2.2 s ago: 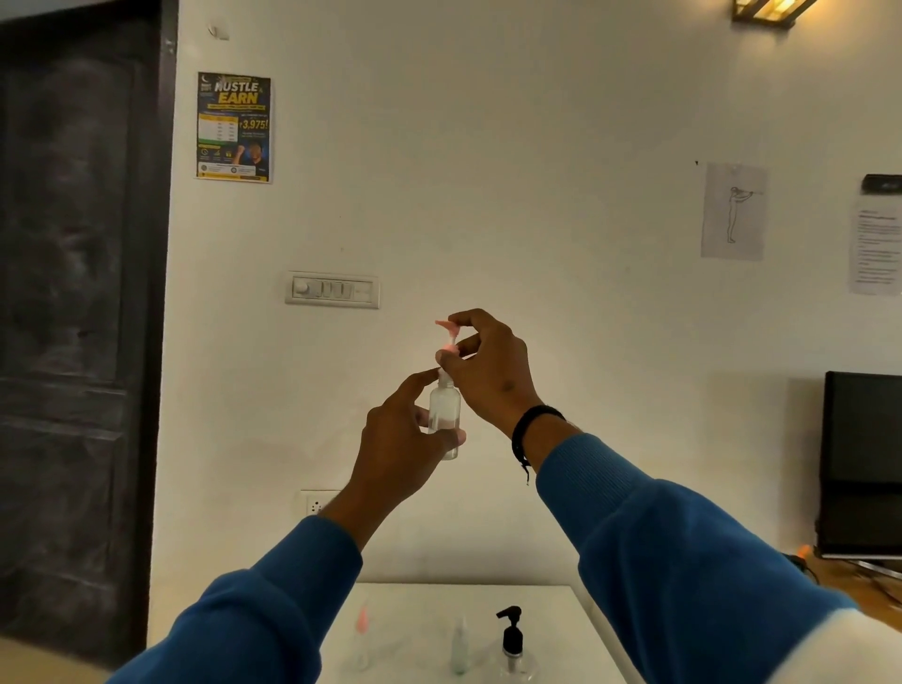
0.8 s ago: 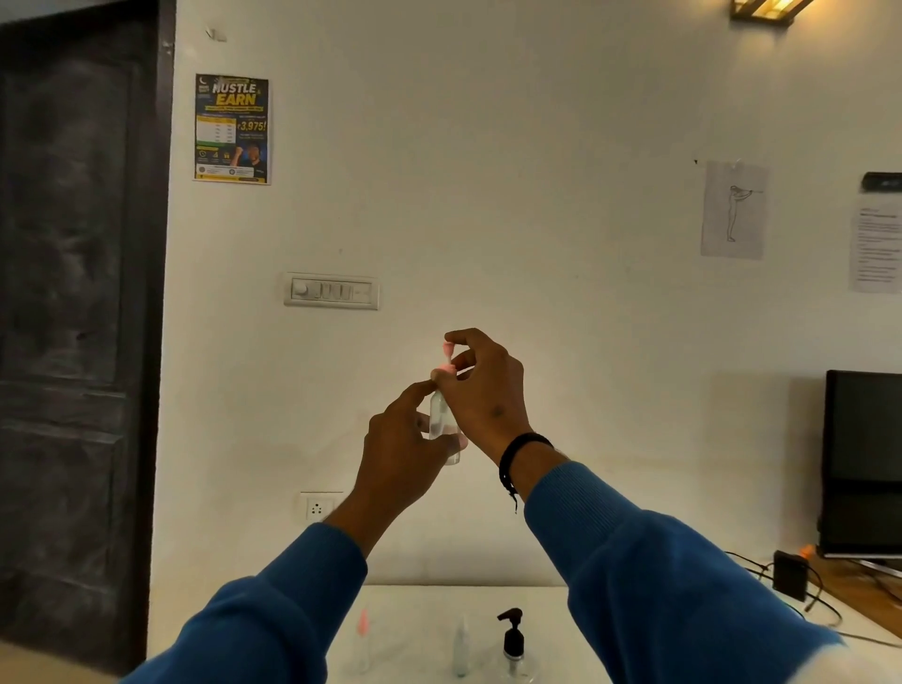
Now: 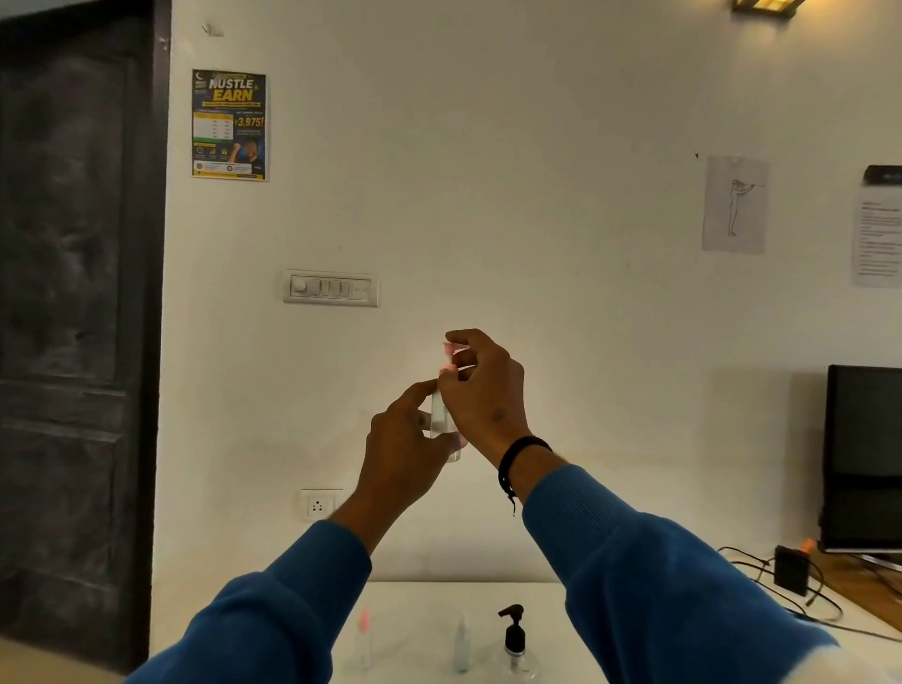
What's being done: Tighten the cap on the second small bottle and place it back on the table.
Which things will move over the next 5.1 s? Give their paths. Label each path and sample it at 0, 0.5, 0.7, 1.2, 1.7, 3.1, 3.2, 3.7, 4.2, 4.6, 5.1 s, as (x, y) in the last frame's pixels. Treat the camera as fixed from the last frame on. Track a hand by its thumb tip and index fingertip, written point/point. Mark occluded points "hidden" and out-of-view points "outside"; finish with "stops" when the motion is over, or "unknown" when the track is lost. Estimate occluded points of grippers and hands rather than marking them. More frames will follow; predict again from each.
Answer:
pink pump cap: (450, 357) (452, 364) (453, 365) (450, 367) (451, 367) (459, 371) (461, 370) (459, 370) stops
left hand: (466, 426)/(441, 379) (467, 429)/(440, 386) (467, 431)/(440, 386) (468, 427)/(439, 387) (471, 428)/(443, 389) (472, 429)/(444, 390) (472, 431)/(446, 392) (474, 434)/(447, 394) stops
right hand: (449, 366)/(449, 334) (446, 372)/(461, 333) (443, 372)/(462, 335) (441, 373)/(454, 343) (442, 374)/(452, 344) (446, 375)/(465, 342) (445, 376)/(462, 345) (446, 373)/(458, 347) (445, 377)/(458, 351) (447, 381)/(456, 352) (454, 383)/(465, 348)

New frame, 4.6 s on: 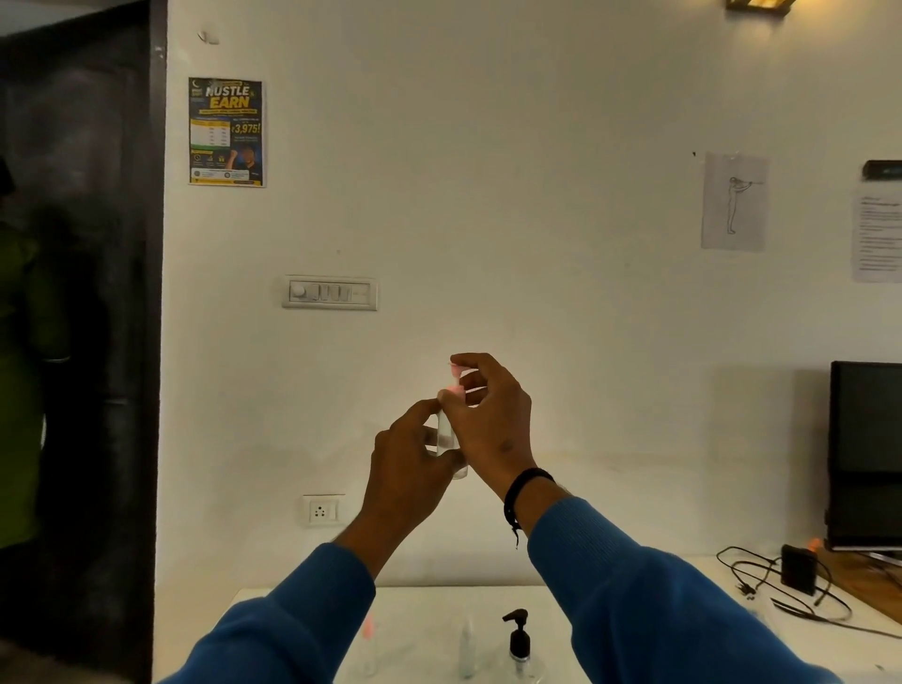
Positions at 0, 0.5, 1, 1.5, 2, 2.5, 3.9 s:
small clear pump bottle: (448, 436) (446, 436) (445, 438) (441, 442) (431, 478) (431, 565) (417, 647)
pink pump cap: (457, 378) (455, 380) (452, 382) (448, 388) (436, 433) (434, 532) (419, 620)
left hand: (470, 442)/(446, 400) (465, 445)/(447, 404) (461, 447)/(444, 408) (463, 450)/(439, 410) (445, 482)/(432, 446) (441, 570)/(430, 542) (422, 639)/(419, 632)
right hand: (446, 385)/(454, 356) (453, 387)/(463, 351) (447, 393)/(470, 352) (438, 396)/(478, 360) (432, 453)/(445, 451) (426, 557)/(439, 543) (421, 645)/(429, 630)

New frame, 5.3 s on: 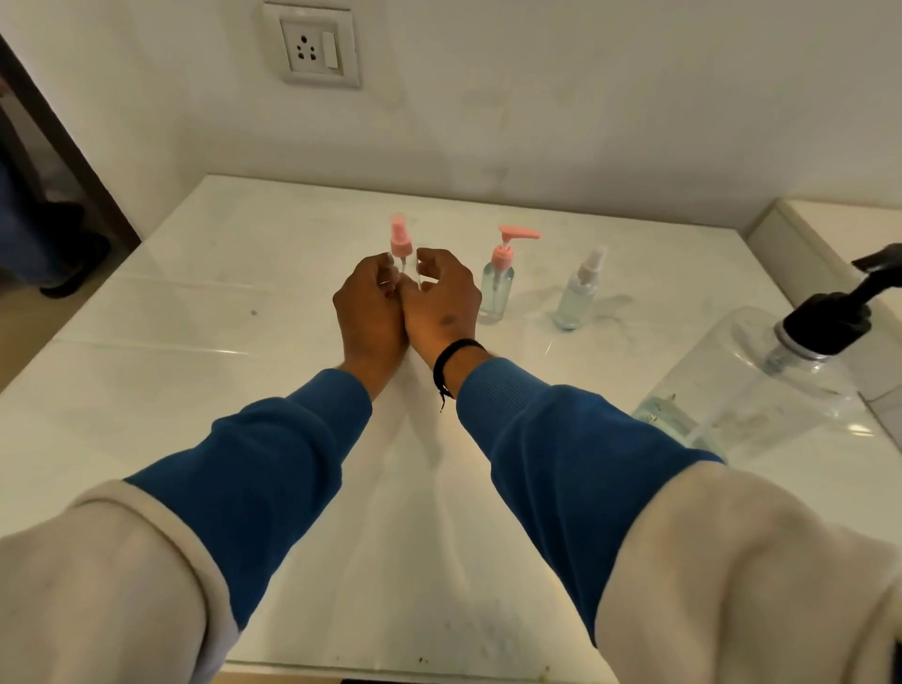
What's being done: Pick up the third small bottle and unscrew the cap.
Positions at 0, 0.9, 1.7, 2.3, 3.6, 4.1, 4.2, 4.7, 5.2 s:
left hand: (391, 278)/(394, 264) outside unknown

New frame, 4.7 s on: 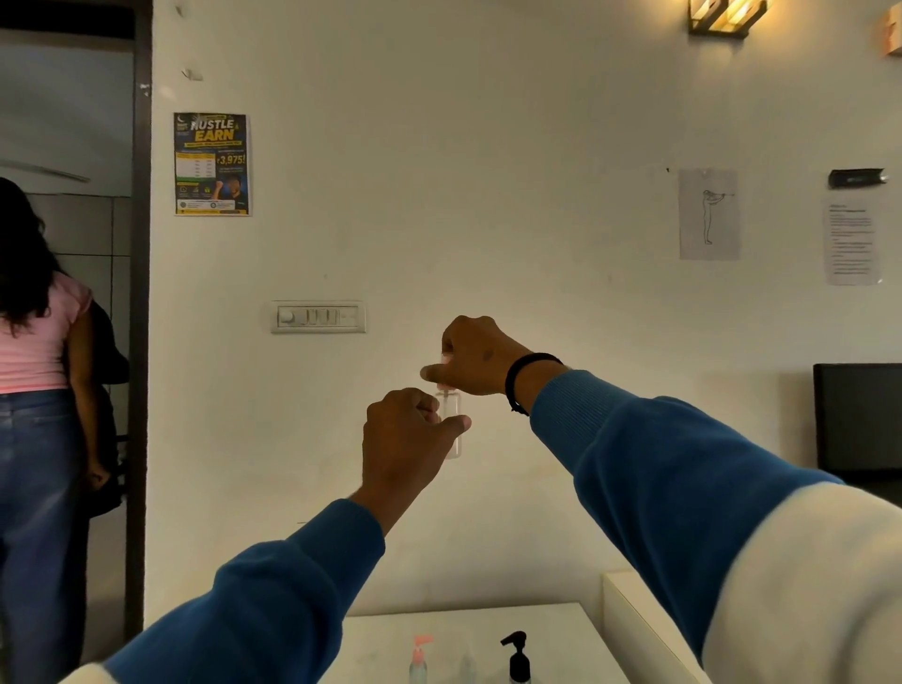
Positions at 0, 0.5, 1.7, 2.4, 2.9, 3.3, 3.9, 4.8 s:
small clear spray bottle: (450, 423) (449, 426) (447, 443) (438, 447) (430, 457) (422, 537) outside outside
pink spray cap: (447, 371) (446, 372) (447, 382) (469, 353) (483, 377) (461, 507) outside outside
left hand: (468, 412)/(438, 415) (465, 414)/(437, 413) (465, 436)/(435, 430) (456, 443)/(426, 439) (448, 456)/(420, 447) (437, 539)/(413, 526) outside outside
right hand: (420, 366)/(451, 367) (416, 368)/(451, 372) (447, 395)/(440, 385) (454, 374)/(458, 363) (477, 381)/(482, 375) (454, 508)/(465, 503) outside outside

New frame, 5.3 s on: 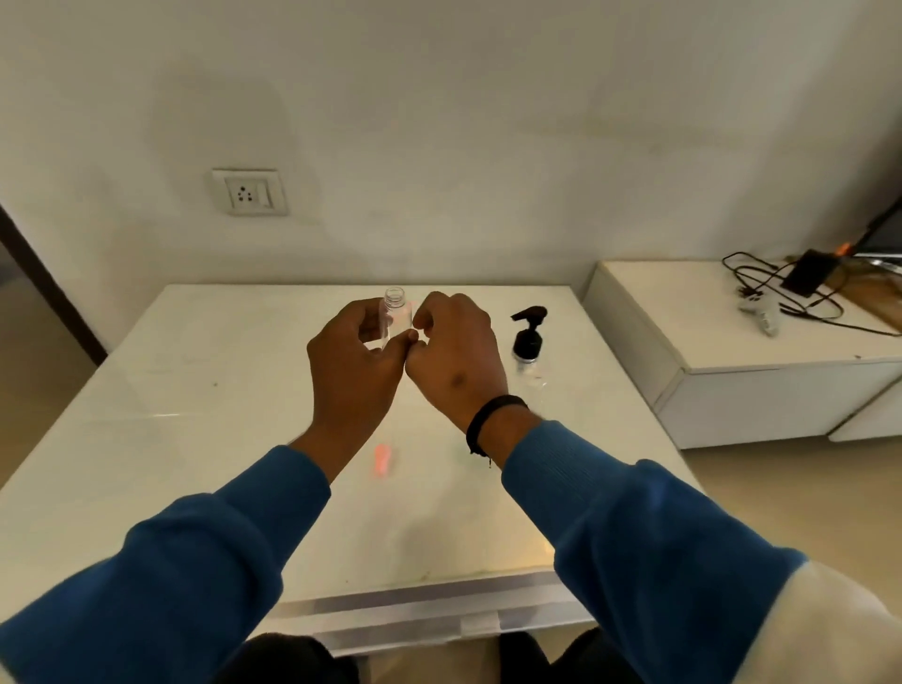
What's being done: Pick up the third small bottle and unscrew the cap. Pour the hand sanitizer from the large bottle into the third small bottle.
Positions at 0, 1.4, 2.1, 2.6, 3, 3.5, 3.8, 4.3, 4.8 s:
small clear spray bottle: (396, 317) (477, 339) (478, 337) (485, 341) stops
left hand: (410, 333)/(393, 306) (484, 352)/(459, 320) (478, 358)/(454, 333) (479, 363)/(457, 338) (482, 364)/(459, 334) (481, 369)/(459, 341) stops
right hand: (419, 337)/(419, 324) (528, 311)/(529, 309) (528, 308)/(528, 311) (539, 310)/(531, 322) (542, 310)/(530, 325) (540, 311)/(530, 329) (541, 314)/(530, 331) (542, 308)/(532, 317) (543, 315)/(531, 323)

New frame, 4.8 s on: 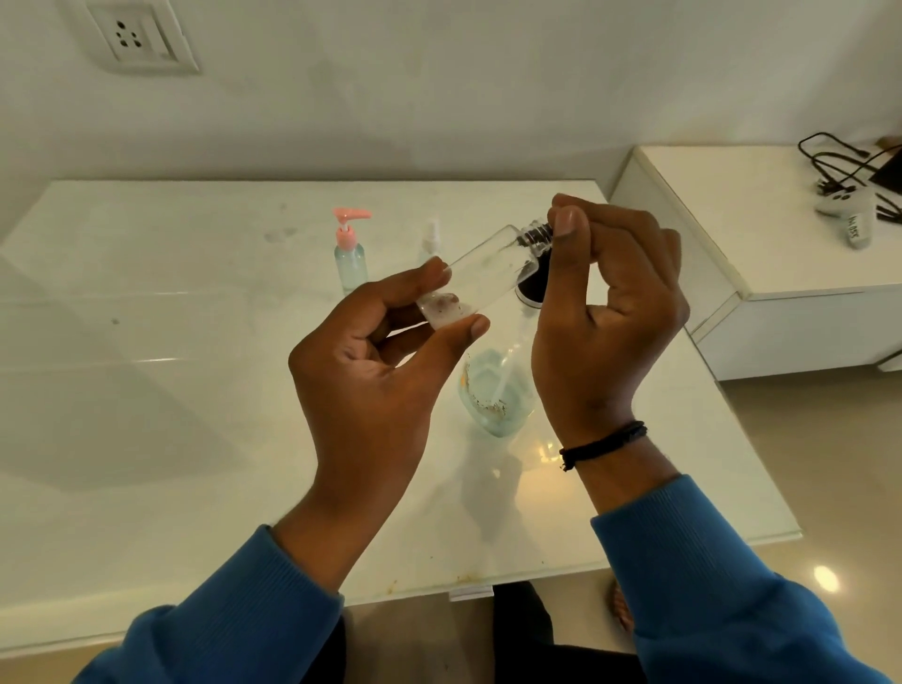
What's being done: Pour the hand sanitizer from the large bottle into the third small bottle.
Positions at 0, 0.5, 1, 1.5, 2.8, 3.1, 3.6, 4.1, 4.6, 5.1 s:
left hand: (468, 319)/(431, 272) (469, 317)/(433, 271) (472, 322)/(436, 275) (471, 315)/(431, 271) (480, 321)/(443, 271) (480, 320)/(443, 273) (485, 323)/(448, 271) (479, 317)/(439, 270) (486, 320)/(446, 271) (487, 318)/(446, 269)
right hand: (579, 222)/(556, 236) (580, 214)/(559, 222) (578, 224)/(557, 224) (580, 211)/(554, 227) (582, 207)/(555, 222) (580, 209)/(555, 219) stops

